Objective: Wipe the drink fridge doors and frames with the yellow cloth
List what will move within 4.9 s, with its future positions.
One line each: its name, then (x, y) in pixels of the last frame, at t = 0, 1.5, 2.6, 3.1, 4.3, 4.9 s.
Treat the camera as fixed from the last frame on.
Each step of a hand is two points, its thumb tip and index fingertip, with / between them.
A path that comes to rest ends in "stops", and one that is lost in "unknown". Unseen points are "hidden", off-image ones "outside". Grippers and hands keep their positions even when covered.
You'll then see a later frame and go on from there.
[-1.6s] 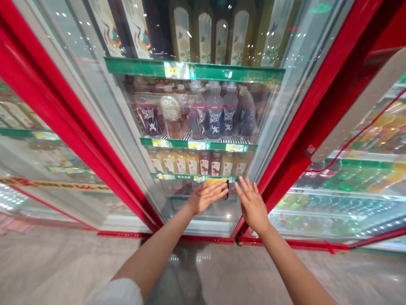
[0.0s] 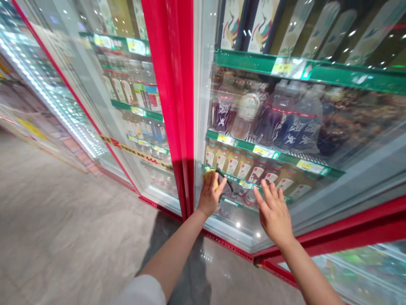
yellow cloth with black edge: (214, 178) (181, 153) (188, 146) (197, 168) (212, 158) (247, 172)
left hand: (216, 187)/(225, 176) (185, 165)/(192, 150) (195, 157)/(201, 140) (202, 178)/(206, 163) (217, 172)/(220, 155) (249, 182)/(265, 180)
right hand: (265, 204)/(255, 188) (235, 189)/(222, 176) (238, 189)/(227, 175) (245, 196)/(232, 184) (272, 205)/(260, 190) (290, 212)/(277, 193)

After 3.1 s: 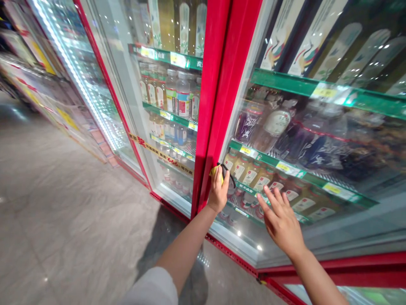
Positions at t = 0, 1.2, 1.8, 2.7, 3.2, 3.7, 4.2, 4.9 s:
yellow cloth with black edge: (219, 175) (235, 167) (270, 185) (294, 187) (334, 199) (362, 224) (383, 237) outside
left hand: (222, 184)/(230, 172) (238, 181)/(245, 166) (270, 196)/(289, 197) (300, 202)/(315, 189) (330, 216)/(359, 208) (348, 232)/(386, 234) (378, 245)/outside outside
right hand: (268, 210)/(259, 197) (296, 223)/(287, 208) (314, 234)/(304, 213) (359, 265)/(359, 248) (376, 269)/(385, 252) outside outside outside

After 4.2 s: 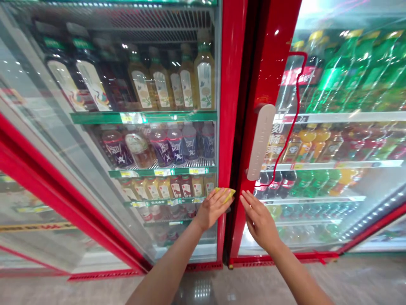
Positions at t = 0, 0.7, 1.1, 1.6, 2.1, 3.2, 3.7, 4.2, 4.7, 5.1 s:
yellow cloth with black edge: (224, 197) (221, 171) (216, 187) (204, 190) (191, 191) (130, 188) (107, 195) (83, 194) (98, 205) (67, 213)
left hand: (224, 202)/(234, 198) (219, 180)/(233, 173) (208, 193)/(224, 187) (200, 196)/(214, 187) (188, 198)/(201, 189) (133, 196)/(139, 179) (114, 204)/(115, 186) (93, 205)/(90, 188) (102, 212)/(103, 198) (71, 224)/(77, 206)
right hand: (249, 213)/(241, 197) (248, 201)/(236, 184) (242, 199)/(231, 187) (229, 203)/(220, 185) (222, 205)/(213, 184) (186, 212)/(166, 192) (164, 209)/(139, 191) (149, 211)/(122, 195) (137, 216)/(106, 202) (127, 212)/(91, 201)

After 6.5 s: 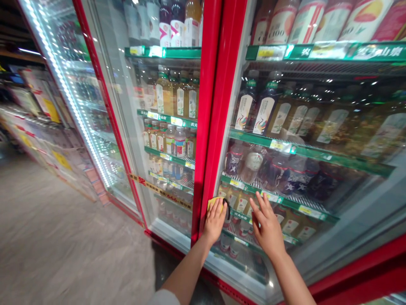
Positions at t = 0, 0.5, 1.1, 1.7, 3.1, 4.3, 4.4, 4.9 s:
yellow cloth with black edge: (218, 208) (231, 174) (231, 195) (234, 192) (288, 215) (336, 217) (338, 230) (374, 226)
left hand: (218, 214)/(227, 202) (234, 185)/(238, 170) (233, 202)/(240, 191) (233, 198)/(240, 187) (284, 220)/(308, 217) (328, 224)/(358, 220) (331, 232)/(361, 235) (371, 232)/outside
right hand: (257, 216)/(252, 199) (269, 218)/(264, 200) (266, 216)/(262, 198) (278, 228)/(271, 206) (345, 251)/(341, 227) (391, 258)/(398, 233) (393, 260)/(399, 232) outside

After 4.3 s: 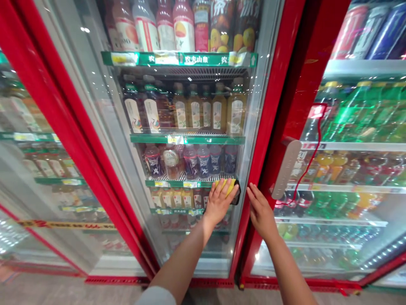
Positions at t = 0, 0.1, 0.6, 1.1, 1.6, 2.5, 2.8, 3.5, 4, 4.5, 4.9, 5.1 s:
yellow cloth with black edge: (228, 190) (232, 199) (246, 187) (250, 175) (243, 166) (219, 174) (207, 186) (190, 176) (179, 177) (149, 170) (148, 180) (135, 177)
left hand: (227, 197)/(236, 187) (230, 203)/(242, 197) (246, 192)/(258, 187) (252, 183)/(263, 175) (242, 173)/(252, 160) (221, 181)/(229, 170) (210, 188)/(215, 176) (193, 184)/(197, 171) (182, 183)/(185, 171) (151, 176)/(155, 166) (158, 188)/(155, 175) (144, 184)/(142, 171)
right hand: (254, 206)/(247, 188) (255, 206)/(249, 187) (268, 198)/(266, 180) (272, 190)/(271, 173) (264, 180)/(262, 163) (243, 195)/(239, 176) (236, 197)/(229, 179) (219, 199)/(209, 182) (207, 202)/(196, 184) (193, 201)/(180, 184) (183, 203)/(167, 187) (180, 204)/(165, 188)

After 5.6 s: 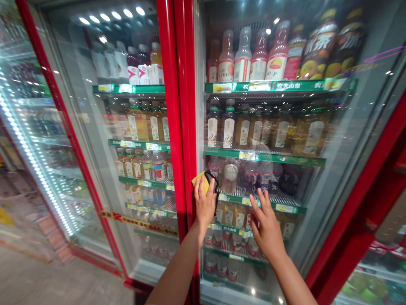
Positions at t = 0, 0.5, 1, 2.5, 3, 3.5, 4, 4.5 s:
yellow cloth with black edge: (204, 185) (193, 191) (189, 178) (205, 150) (214, 143) (220, 146) (242, 141) (261, 137)
left hand: (212, 193)/(213, 179) (195, 204)/(204, 189) (194, 189)/(201, 175) (212, 160)/(213, 143) (222, 155)/(226, 138) (229, 155)/(230, 138) (250, 152)/(256, 134) (267, 149)/(273, 131)
right hand: (256, 214)/(252, 196) (240, 211)/(234, 191) (233, 201)/(221, 183) (249, 189)/(235, 170) (259, 187)/(243, 168) (275, 185)/(260, 169) (302, 187)/(287, 168) (324, 180)/(315, 159)

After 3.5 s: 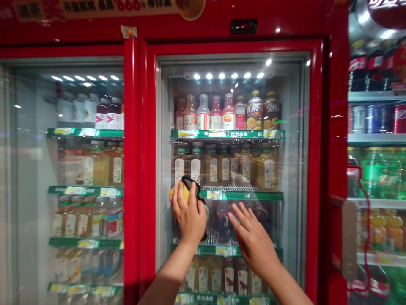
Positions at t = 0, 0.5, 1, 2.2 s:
yellow cloth with black edge: (185, 192) (206, 186) (224, 181) (275, 194)
left hand: (196, 202)/(194, 184) (216, 196)/(219, 179) (232, 192)/(233, 175) (283, 208)/(294, 194)
right hand: (245, 233)/(227, 215) (271, 232)/(252, 212) (288, 221)/(274, 201) (311, 214)/(308, 195)

